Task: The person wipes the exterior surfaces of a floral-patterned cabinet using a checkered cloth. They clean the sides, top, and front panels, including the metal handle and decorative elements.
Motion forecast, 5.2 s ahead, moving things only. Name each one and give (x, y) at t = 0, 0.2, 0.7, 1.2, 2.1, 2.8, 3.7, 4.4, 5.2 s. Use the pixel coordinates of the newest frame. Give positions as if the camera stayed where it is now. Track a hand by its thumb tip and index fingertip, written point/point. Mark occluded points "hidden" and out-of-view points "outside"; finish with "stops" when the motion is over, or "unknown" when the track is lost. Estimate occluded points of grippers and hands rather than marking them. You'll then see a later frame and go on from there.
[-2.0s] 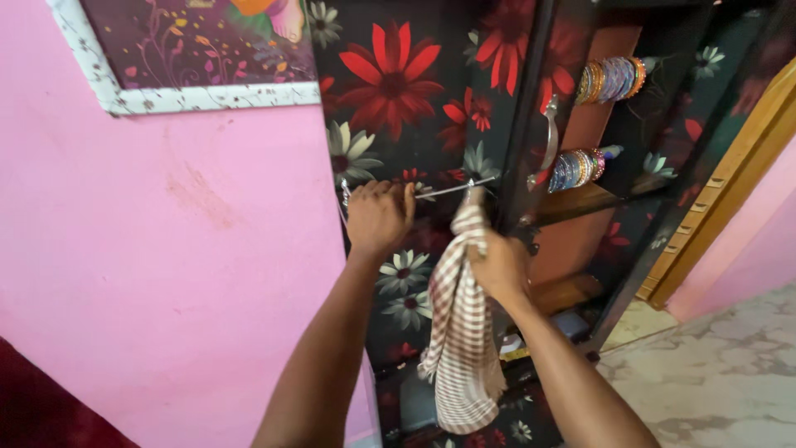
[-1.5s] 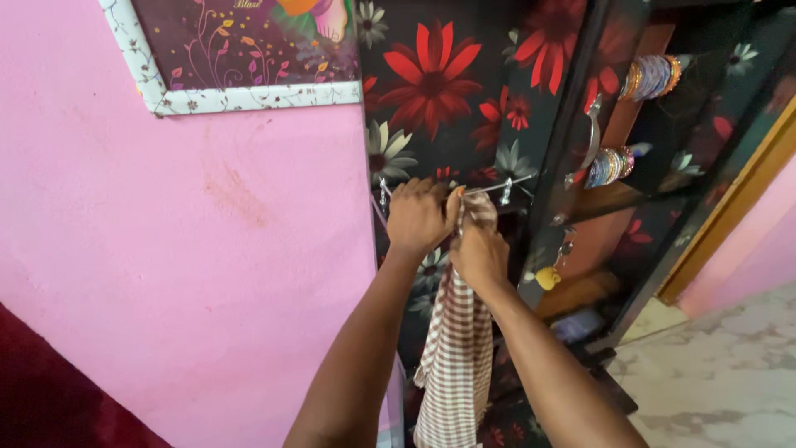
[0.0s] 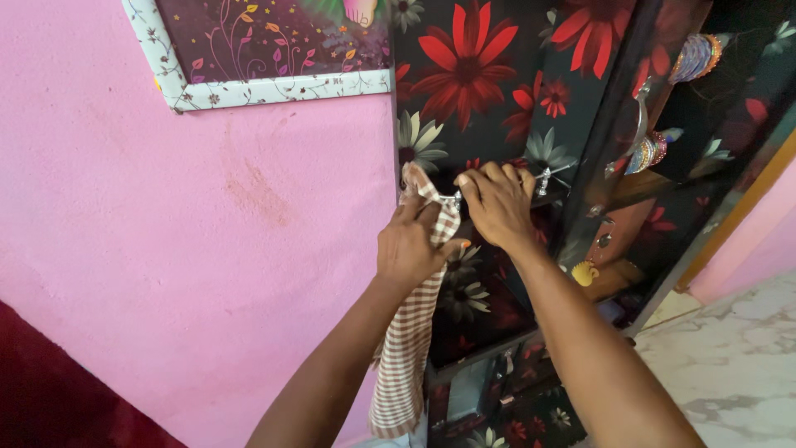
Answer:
brown and white checkered cloth: (407, 317) (405, 326) (407, 344) (380, 320) (404, 300) (390, 295) (380, 290) (378, 300) (387, 344)
left hand: (464, 243)/(437, 205) (462, 238)/(447, 207) (433, 257)/(452, 237) (369, 222)/(382, 190) (392, 196)/(392, 174) (394, 223)/(398, 185) (399, 203)/(406, 185) (395, 219)/(401, 184) (394, 265)/(426, 251)

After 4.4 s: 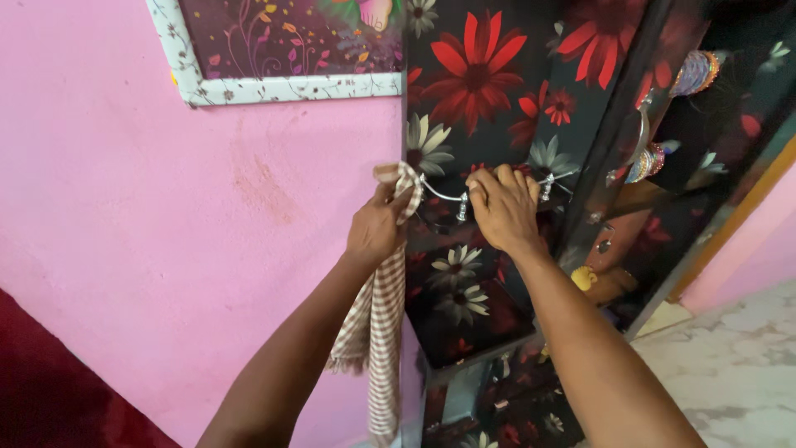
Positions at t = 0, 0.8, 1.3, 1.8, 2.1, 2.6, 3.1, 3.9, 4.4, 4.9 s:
brown and white checkered cloth: (379, 305) (388, 348) (421, 318) (501, 315) (531, 296) (484, 283) (648, 146) outside outside outside
left hand: (398, 224)/(405, 190) (396, 270)/(428, 257) (438, 195)/(453, 176) (426, 187)/(426, 162) (454, 217)/(456, 199) (529, 103)/(540, 112) outside outside outside outside
right hand: (473, 188)/(470, 184) (472, 191)/(472, 187) (450, 267)/(469, 208) (551, 230)/(545, 228) (627, 151)/(608, 146) (527, 215)/(523, 184) outside outside outside outside

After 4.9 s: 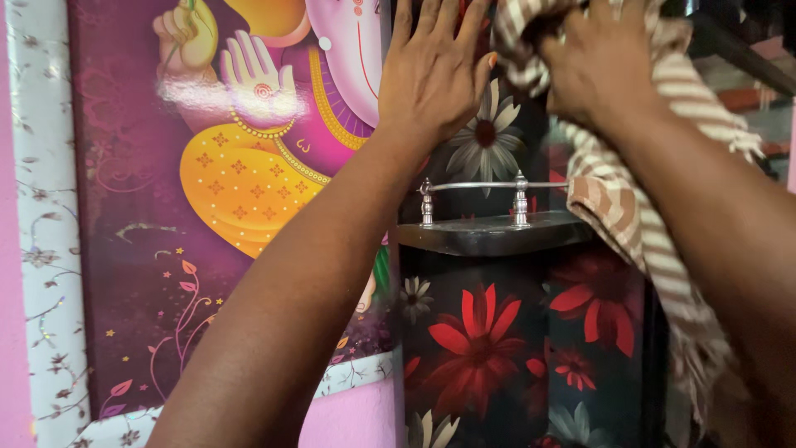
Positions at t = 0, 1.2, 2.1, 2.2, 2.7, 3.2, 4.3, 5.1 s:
brown and white checkered cloth: (628, 199) (611, 185) (614, 128) (610, 133) (610, 192) (584, 155) (506, 138) (528, 196)
left hand: (493, 55)/outside (484, 64)/outside (465, 56)/outside (463, 55)/outside (457, 53)/outside (460, 7)/outside outside outside
right hand: (561, 95)/(558, 52) (589, 70)/(587, 63) (584, 19)/outside (575, 38)/(567, 2) (561, 126)/(545, 104) (514, 56)/(539, 2) (415, 48)/outside (425, 154)/(406, 129)

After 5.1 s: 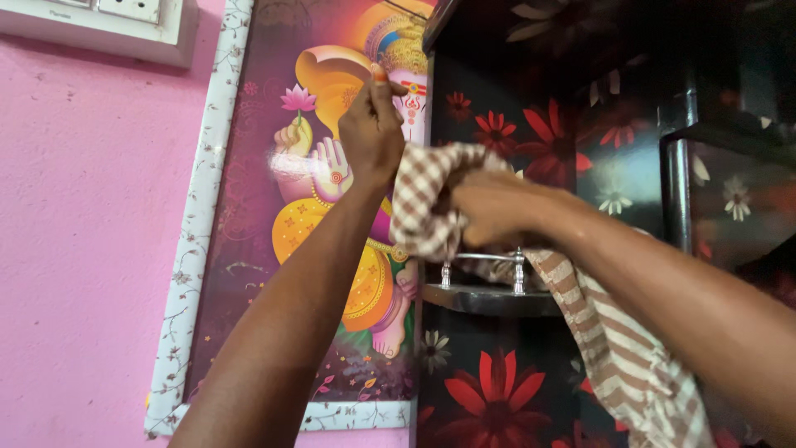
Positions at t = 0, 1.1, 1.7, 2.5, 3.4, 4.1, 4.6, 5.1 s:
brown and white checkered cloth: (566, 274) (506, 193) (589, 282) (568, 230) (649, 279) (601, 212) (574, 193) (599, 158)
left hand: (377, 71)/(399, 90) (384, 70)/(382, 85) (469, 73)/(460, 94) (529, 122)/(497, 66) (527, 123)/(500, 78) (482, 114)/(455, 60) (484, 115)/(476, 59) (495, 96)/(457, 32)
right hand: (471, 229)/(460, 209) (456, 118)/(455, 93) (508, 215)/(500, 187) (504, 127)/(503, 93) (587, 188)/(573, 164) (510, 33)/(515, 18) (509, 30)/(497, 7) (561, 27)/(554, 0)

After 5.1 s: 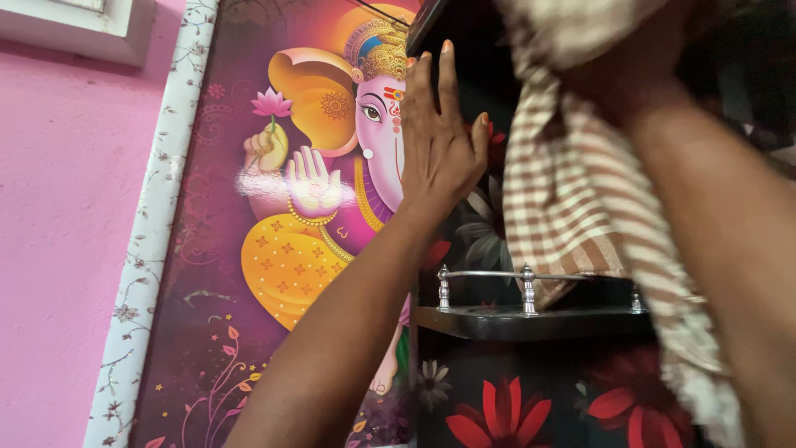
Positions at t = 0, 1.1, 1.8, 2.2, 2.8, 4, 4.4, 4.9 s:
brown and white checkered cloth: (591, 187) (556, 186) (596, 178) (667, 188) (593, 256) (558, 242) (527, 256) (648, 283)
left hand: (483, 119)/(444, 48) (470, 107)/(429, 50) (491, 125)/(484, 70) (488, 137)/(493, 71) (501, 153)/(493, 90) (498, 166)/(476, 110) (509, 169)/(479, 108) (519, 189)/(508, 169)
right hand: (550, 49)/(542, 22) (491, 21)/outside (553, 19)/outside (663, 22)/outside (561, 182)/(580, 118) (501, 159)/(512, 119) (467, 178)/(472, 141) (584, 205)/(589, 173)

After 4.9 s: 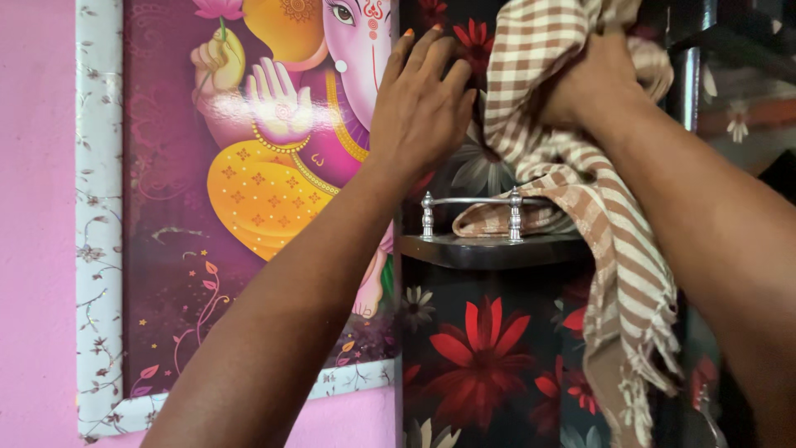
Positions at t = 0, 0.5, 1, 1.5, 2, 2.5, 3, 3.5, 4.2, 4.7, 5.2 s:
brown and white checkered cloth: (585, 180) (602, 247) (608, 226) (591, 249) (630, 263) (646, 265) (657, 228) outside outside (739, 439) (649, 390)
left hand: (473, 93)/(463, 71) (454, 128)/(460, 114) (440, 123)/(448, 61) (442, 122)/(439, 69) (465, 130)/(446, 76) (471, 132)/(444, 81) (489, 128)/(455, 82) (701, 255)/(680, 123) outside/(758, 404) (530, 284)/(512, 260) (510, 285)/(499, 270)
right hand: (535, 108)/(543, 74) (531, 187)/(542, 177) (504, 177)/(511, 161) (521, 147)/(521, 131) (580, 170)/(574, 148) (585, 200)/(603, 178) (610, 191)/(621, 159) unknown

